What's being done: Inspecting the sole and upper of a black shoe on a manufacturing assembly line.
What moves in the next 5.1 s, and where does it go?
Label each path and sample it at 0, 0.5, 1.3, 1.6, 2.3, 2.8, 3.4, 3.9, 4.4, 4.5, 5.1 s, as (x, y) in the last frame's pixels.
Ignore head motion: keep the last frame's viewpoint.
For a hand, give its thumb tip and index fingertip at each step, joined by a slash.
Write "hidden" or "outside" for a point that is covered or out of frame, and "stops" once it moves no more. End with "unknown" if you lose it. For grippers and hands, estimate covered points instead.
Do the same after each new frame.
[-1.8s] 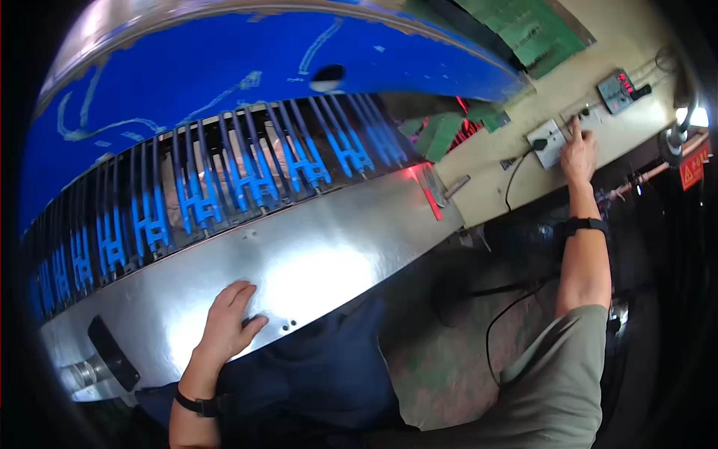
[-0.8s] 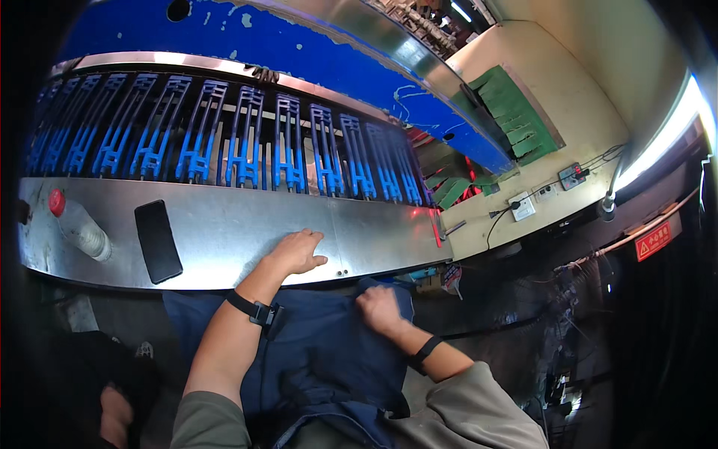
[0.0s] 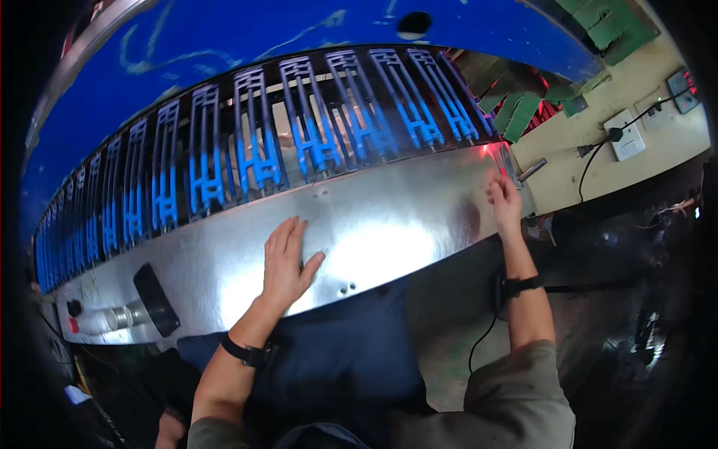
black leather lace-up shoe: hidden hidden hidden (465, 115) (427, 179) (423, 177) (450, 230) (374, 415) (372, 395) (366, 400) outside
black rubber shoe sole: hidden hidden hidden outside outside (576, 24) (268, 392) (270, 379) (255, 433) (259, 437) outside
left hand: (323, 258)/(307, 223) (422, 240)/(418, 209) (426, 239)/(420, 208) (423, 233)/(420, 203) (577, 27)/(582, 4) (585, 29)/(573, 14) (338, 433)/(330, 430) (215, 351)/(207, 337) (176, 419)/(206, 392) (172, 418)/(213, 405) outside
right hand: (493, 183)/(490, 178) (490, 101)/(501, 103) (468, 99)/(477, 99) (479, 123)/(473, 120) (444, 219)/(463, 198) (437, 221)/(459, 198) (485, 222)/(508, 194) (363, 372)/(354, 359) (398, 384)/(351, 392) (385, 388)/(344, 397) outside/(312, 433)

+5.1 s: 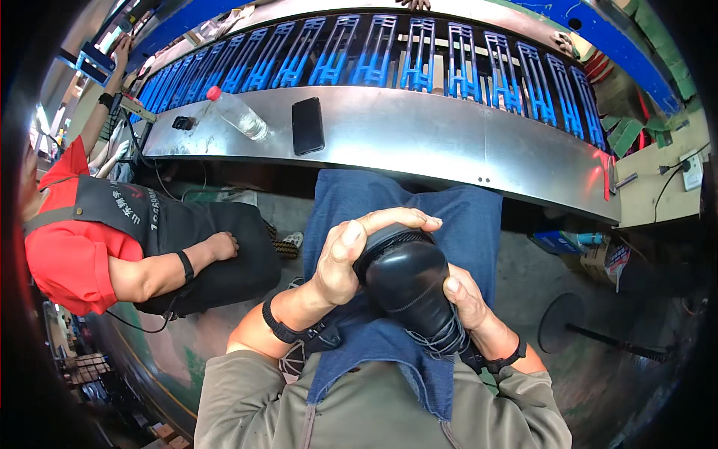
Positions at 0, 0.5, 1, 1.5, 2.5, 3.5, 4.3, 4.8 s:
black leather lace-up shoe: (413, 294) (416, 288) (418, 289) (420, 298) (473, 264) (453, 239) (404, 260) (409, 265)
black rubber shoe sole: (387, 238) (391, 233) (393, 235) (399, 249) (453, 221) (458, 145) (445, 245) (454, 253)
left hand: (347, 222)/(419, 222) (355, 220)/(426, 217) (360, 223)/(429, 221) (367, 245)/(435, 230) (466, 274)/(448, 200) (471, 266)/(431, 167) (414, 214)/(390, 156) (413, 211)/(402, 159)
right hand: (447, 279)/(410, 263) (452, 273)/(413, 261) (453, 272)/(416, 261) (455, 281)/(414, 267) (484, 241)/(440, 245) (491, 238)/(441, 231) (425, 242)/(431, 187) (437, 227)/(423, 179)

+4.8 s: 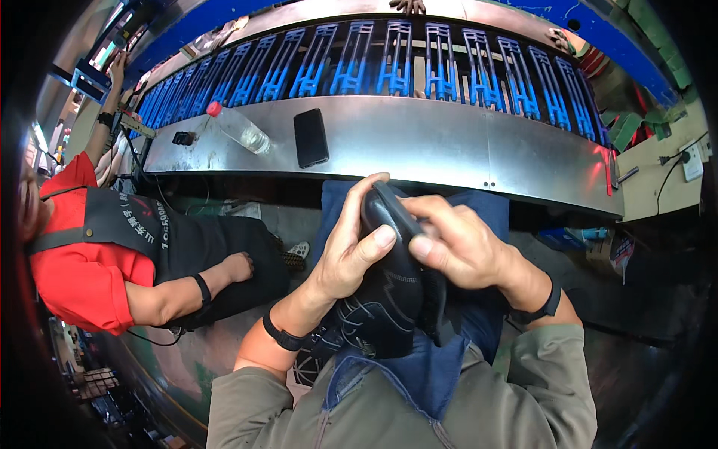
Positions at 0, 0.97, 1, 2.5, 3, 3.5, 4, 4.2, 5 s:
black leather lace-up shoe: (387, 281) (380, 289) (381, 289) (427, 200) (427, 195) (430, 219) (440, 264) (442, 268) (415, 259)
black rubber shoe sole: (432, 267) (408, 264) (409, 263) (429, 220) (428, 210) (427, 237) (437, 284) (442, 296) (377, 257)
left hand: (389, 231)/(382, 177) (362, 214)/(387, 205) (356, 213)/(386, 205) (431, 235)/(417, 207) (430, 222)/(420, 197) (429, 262)/(423, 196) (422, 258)/(447, 230) (418, 318)/(416, 235) (419, 268)/(372, 197)
right hand: (411, 245)/(398, 198) (415, 311)/(421, 263) (419, 318)/(421, 271) (436, 238)/(443, 206) (432, 225)/(441, 196) (441, 248)/(420, 217) (452, 261)/(430, 252) (451, 282)/(446, 266) (443, 323)/(429, 241)

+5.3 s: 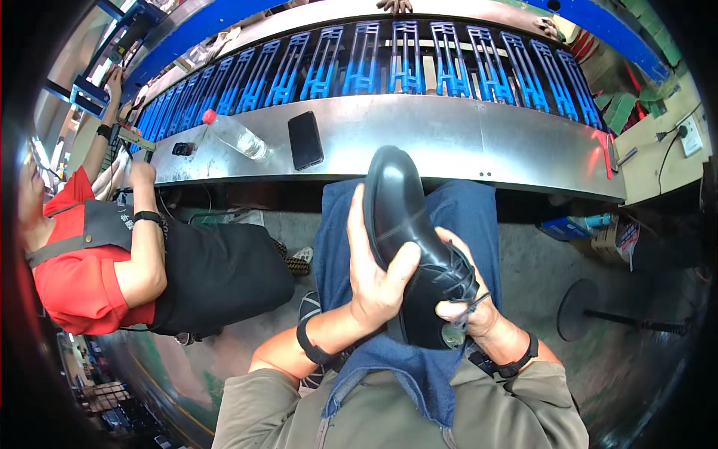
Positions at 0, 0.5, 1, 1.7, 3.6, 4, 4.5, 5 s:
black leather lace-up shoe: (413, 245) (395, 243) (432, 228) (435, 232) (478, 239) (358, 76) (328, 63) (328, 63)
black rubber shoe sole: (374, 241) (433, 220) (440, 173) hidden hidden hidden hidden hidden
left hand: (412, 246)/(364, 183) (376, 238)/(391, 217) (437, 248)/(412, 200) (439, 192)/(435, 172) (451, 266)/(467, 213) (360, 50)/(354, 64) (419, 96)/(421, 71) (480, 139)/(480, 116)
right hand: (432, 309)/(435, 230) (398, 253)/(424, 194) (446, 228)/(457, 170) (439, 202)/(444, 166) (535, 210)/(504, 207) (512, 161)/(515, 152) (506, 159)/(508, 151) (583, 103)/(584, 107)

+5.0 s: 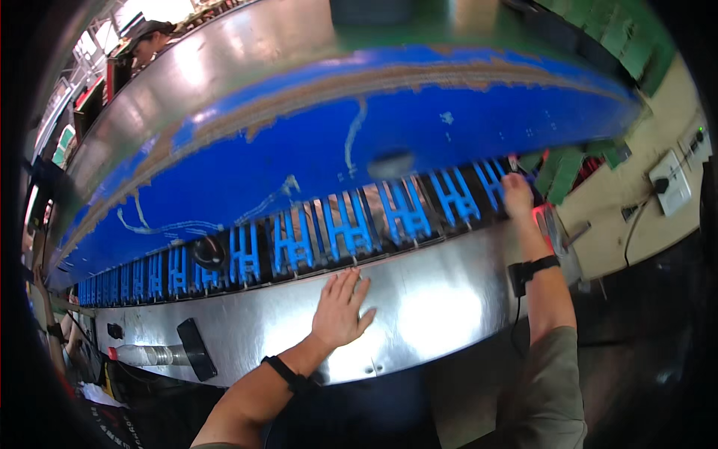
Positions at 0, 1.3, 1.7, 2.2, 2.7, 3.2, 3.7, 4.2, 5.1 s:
black leather lace-up shoe: hidden (437, 301) (439, 292) (443, 356) outside outside outside outside outside
black rubber shoe sole: (370, 11) (393, 5) (343, 22) (305, 399) (313, 400) (294, 438) outside outside outside
left hand: (372, 311)/(365, 281) (448, 34)/outside (315, 66)/(289, 6) outside (255, 398)/(256, 384) (198, 444)/outside outside outside outside
right hand: (506, 179)/(508, 178) (454, 342)/(476, 318) (457, 330)/(477, 309) (483, 352)/(499, 317) outside/(360, 437) outside outside outside outside

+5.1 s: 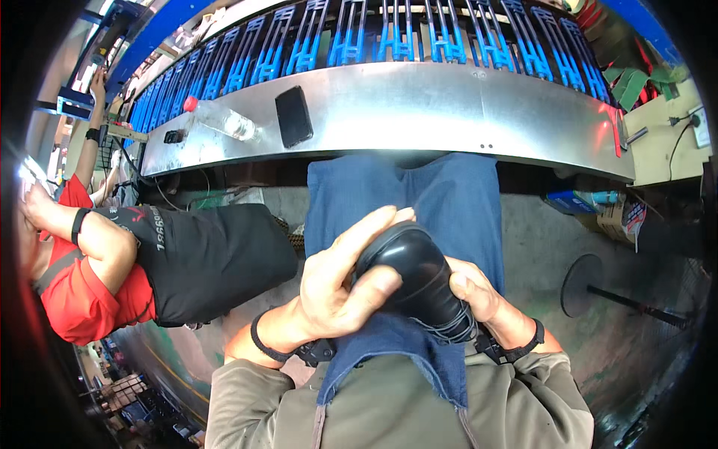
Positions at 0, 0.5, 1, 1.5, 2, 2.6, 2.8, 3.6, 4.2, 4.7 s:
black leather lace-up shoe: (420, 283) (451, 261) (473, 262) (389, 217) (384, 261) (397, 269) (398, 270) (396, 268) (438, 195) (436, 186)
black rubber shoe sole: (381, 238) (410, 219) (445, 214) (423, 169) (421, 231) (443, 273) (445, 260) (415, 231) (427, 265) (439, 232)
left hand: (391, 278)/(391, 210) (438, 263)/(411, 193) (445, 256)/(436, 185) (401, 216)/(375, 156) (371, 231)/(388, 174) (393, 214)/(370, 142) (393, 217)/(375, 148) (360, 190)/(382, 177) (389, 210)/(394, 194) (441, 239)/(429, 195)
right hand: (452, 278)/(414, 267) (478, 243)/(434, 244) (496, 225)/(440, 233) (408, 257)/(417, 215) (391, 234)/(413, 182) (405, 217)/(400, 178) (407, 216)/(399, 181) (428, 282)/(428, 232) (435, 228)/(449, 159) (447, 186)/(448, 159)

